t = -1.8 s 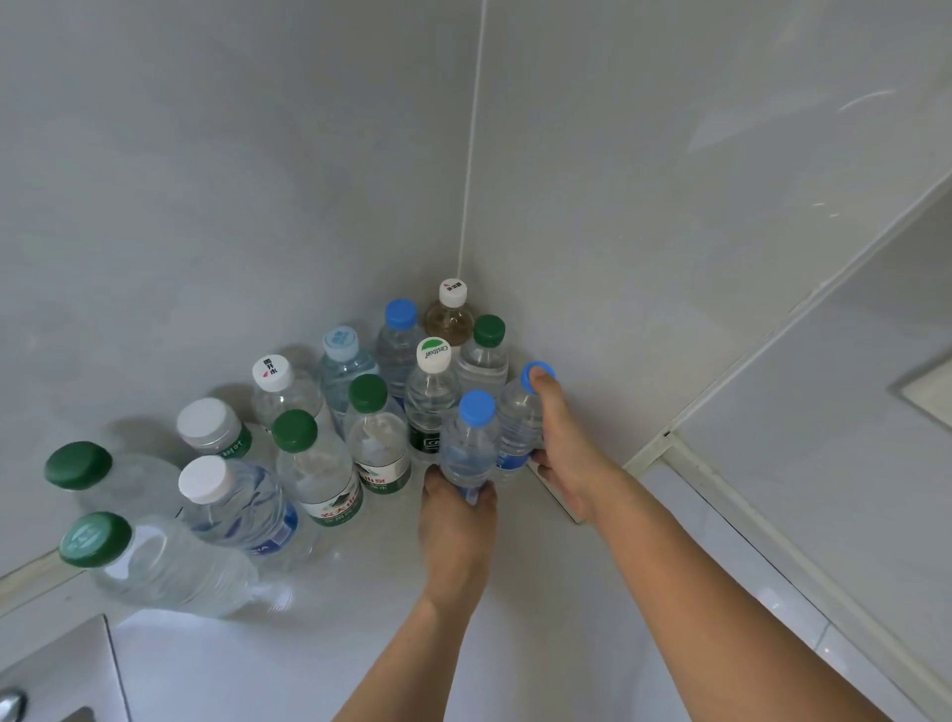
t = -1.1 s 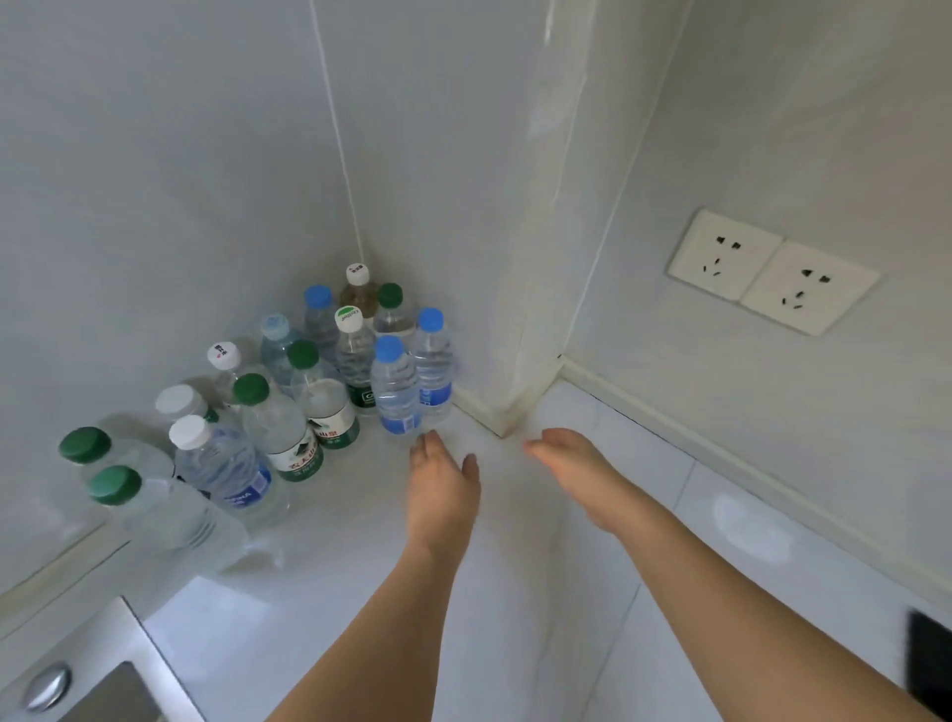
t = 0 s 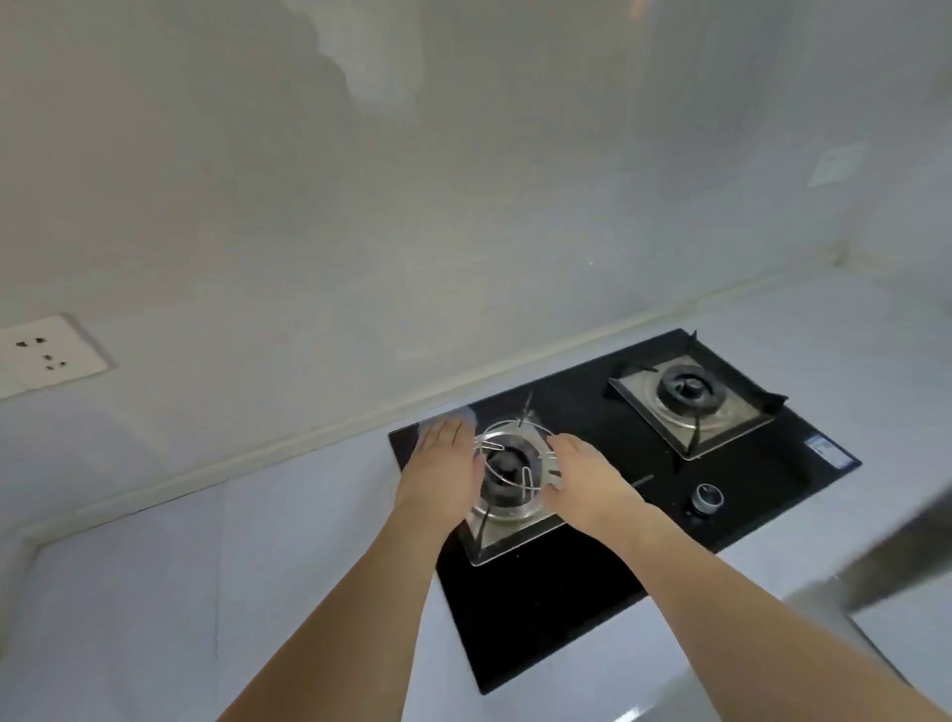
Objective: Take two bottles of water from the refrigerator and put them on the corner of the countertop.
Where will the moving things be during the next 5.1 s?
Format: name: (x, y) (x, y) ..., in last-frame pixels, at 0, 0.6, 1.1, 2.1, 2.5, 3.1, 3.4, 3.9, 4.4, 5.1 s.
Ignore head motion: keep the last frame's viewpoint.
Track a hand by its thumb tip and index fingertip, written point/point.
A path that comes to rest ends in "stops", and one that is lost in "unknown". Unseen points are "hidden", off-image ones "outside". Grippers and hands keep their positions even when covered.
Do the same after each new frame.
left hand: (481, 444)/(470, 406) (885, 466)/(865, 414) outside outside outside outside outside outside outside outside
right hand: (545, 481)/(544, 439) outside outside outside outside outside outside outside outside outside

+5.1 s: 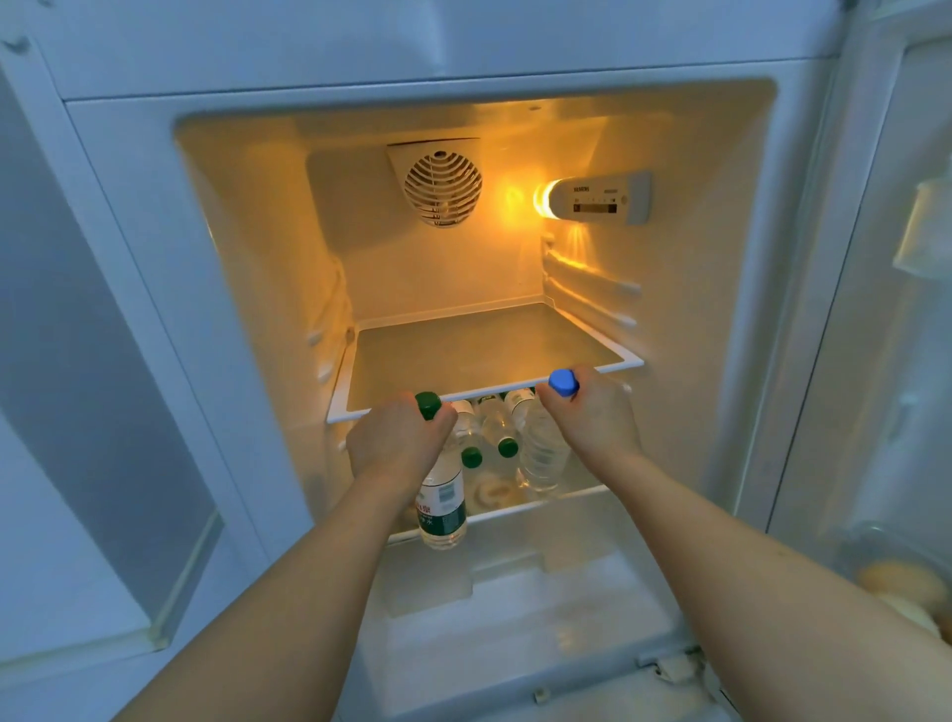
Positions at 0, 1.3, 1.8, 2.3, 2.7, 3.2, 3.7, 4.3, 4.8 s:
green-capped water bottle with green and white label: (439, 479) (419, 545) outside hidden hidden hidden hidden hidden hidden
blue-capped clear water bottle without label: (546, 439) (521, 508) (435, 676) outside hidden hidden hidden hidden hidden
left hand: (442, 398)/(423, 432) (410, 470)/(404, 495) (265, 661)/(274, 668) unknown
right hand: (545, 383)/(561, 396) (511, 416)/(524, 434) (408, 546)/(424, 575) outside unknown

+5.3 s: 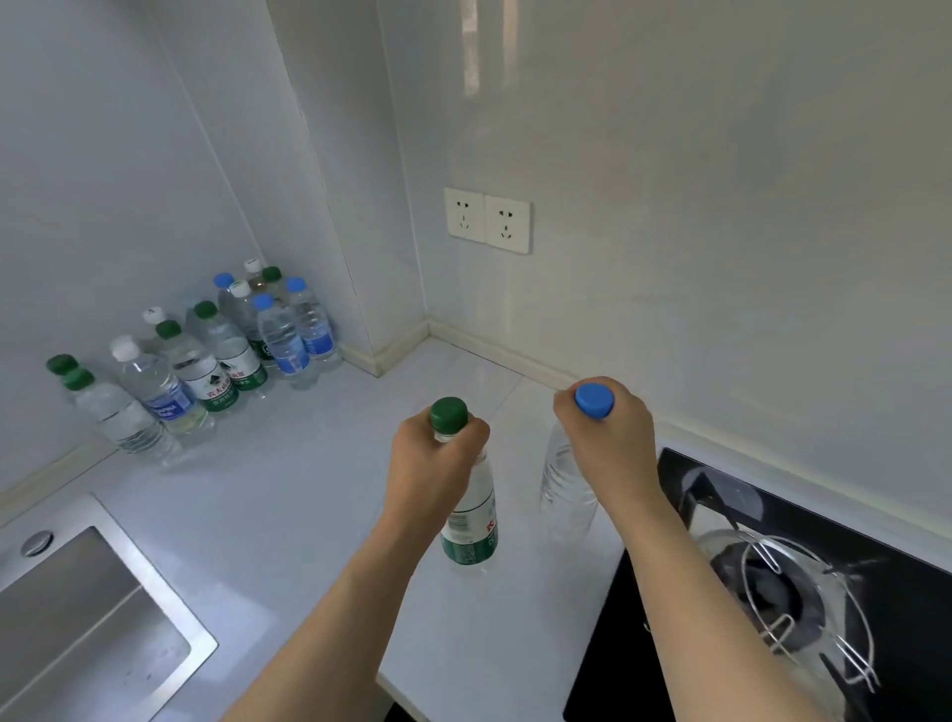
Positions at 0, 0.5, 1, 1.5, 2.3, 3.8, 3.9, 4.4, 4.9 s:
green-capped water bottle with green and white label: (467, 494) (271, 391) (189, 349) (162, 351) (192, 373) (204, 372) (204, 372) hidden hidden
blue-capped clear water bottle without label: (570, 472) (338, 353) (232, 316) (200, 327) (197, 328) (233, 346) (233, 346) hidden hidden
left hand: (477, 426)/(466, 438) (301, 364)/(301, 381) (217, 345)/(217, 352) (205, 360)/(198, 358) (237, 406)/(222, 413) (460, 393)/(448, 361) (511, 401)/(504, 364) outside unknown
right hand: (563, 397)/(571, 411) (367, 345)/(369, 340) (256, 315)/(264, 311) (220, 337)/(229, 334) (218, 334)/(239, 352) (511, 421)/(541, 393) (564, 442)/(591, 418) outside unknown

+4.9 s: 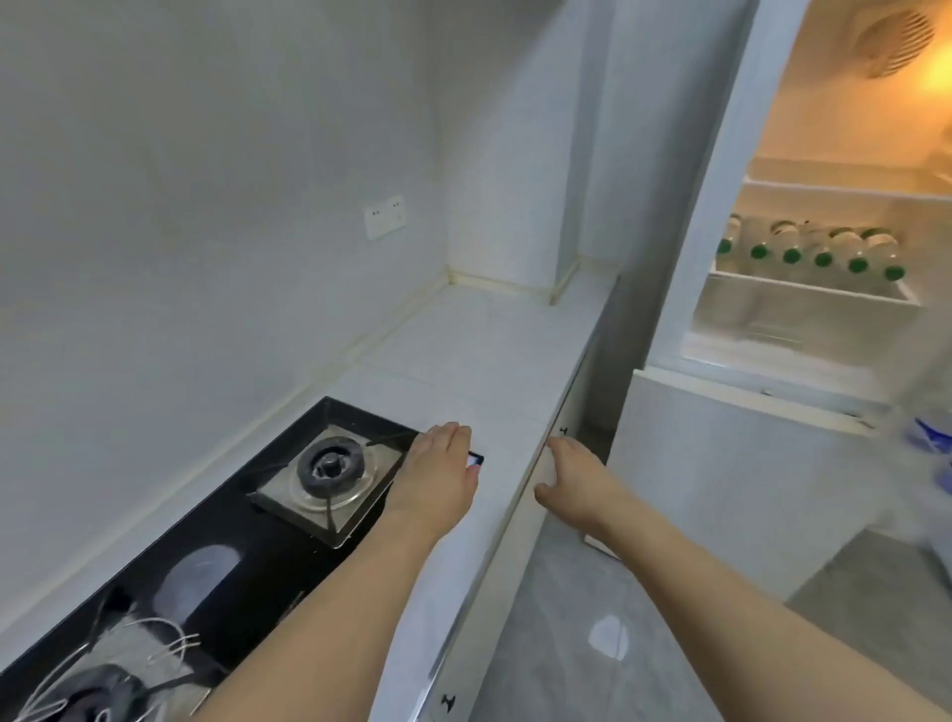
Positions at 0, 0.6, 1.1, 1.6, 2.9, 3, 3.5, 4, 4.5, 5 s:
green-capped clear water bottle without label: (760, 241) (760, 241) (760, 241) (760, 241) (758, 244) (757, 244) (772, 231) (784, 211) (789, 217) (787, 219)
green-capped water bottle with green and white label: (787, 243) (787, 243) (787, 243) (787, 243) (792, 250) (793, 249) (807, 241) (833, 222) (829, 231) (842, 228)
left hand: (474, 455)/(465, 417) (680, 371)/(678, 343) (720, 289)/(725, 266) (789, 247)/(791, 238) (767, 244)/(750, 260) (766, 245)/(749, 261) (776, 249)/(767, 254) (804, 192)/(792, 188) (810, 196)/(804, 194) (797, 189)/(791, 200)
right hand: (539, 481)/(548, 442) (723, 405)/(736, 378) (749, 320)/(768, 301) (825, 280)/(846, 267) (790, 245)/(786, 261) (791, 246)/(786, 261) (807, 254)/(807, 260) (862, 193)/(865, 204) (848, 194)/(853, 200) (870, 190)/(870, 198)

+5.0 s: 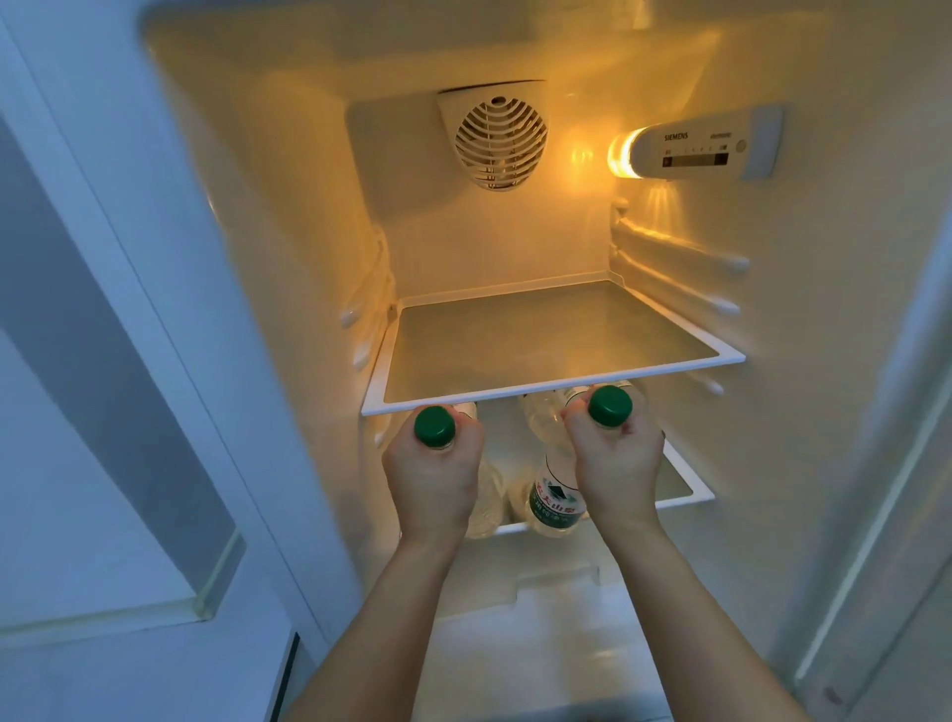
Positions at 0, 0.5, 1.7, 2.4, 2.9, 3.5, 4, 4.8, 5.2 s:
green-capped clear water bottle without label: (469, 479) (428, 615) hidden hidden hidden hidden hidden hidden hidden
green-capped water bottle with green and white label: (565, 473) (554, 575) outside hidden hidden hidden hidden hidden hidden
left hand: (460, 416)/(458, 443) (434, 494)/(412, 545) outside unknown
right hand: (574, 400)/(583, 421) (555, 480)/(574, 506) outside unknown

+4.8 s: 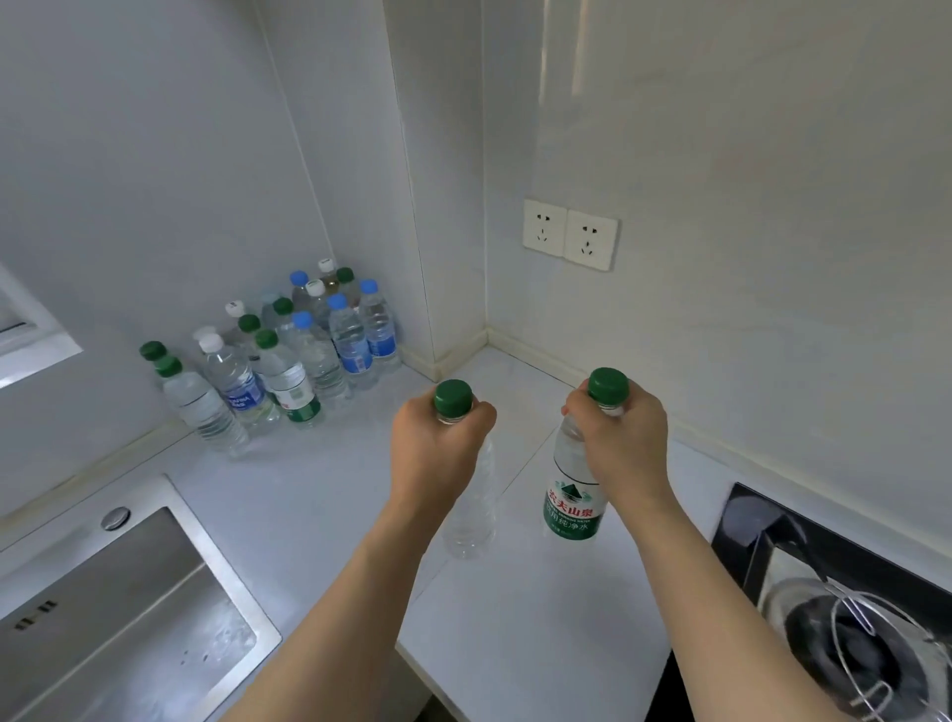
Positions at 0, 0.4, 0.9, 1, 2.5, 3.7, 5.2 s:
green-capped clear water bottle without label: (467, 484) (309, 405) (161, 393) (150, 393) (180, 412) (204, 414) hidden
green-capped water bottle with green and white label: (579, 467) (401, 382) (225, 367) (209, 370) (197, 380) (237, 392) hidden
left hand: (486, 413)/(468, 426) (359, 378)/(336, 396) (224, 381)/(213, 403) (209, 389)/(198, 409) (235, 449)/(219, 452) (488, 442)/(488, 410) unknown
right hand: (576, 397)/(578, 408) (418, 350)/(424, 357) (257, 365)/(258, 359) (241, 368)/(245, 363) (204, 396)/(250, 416) (546, 471)/(574, 431) unknown

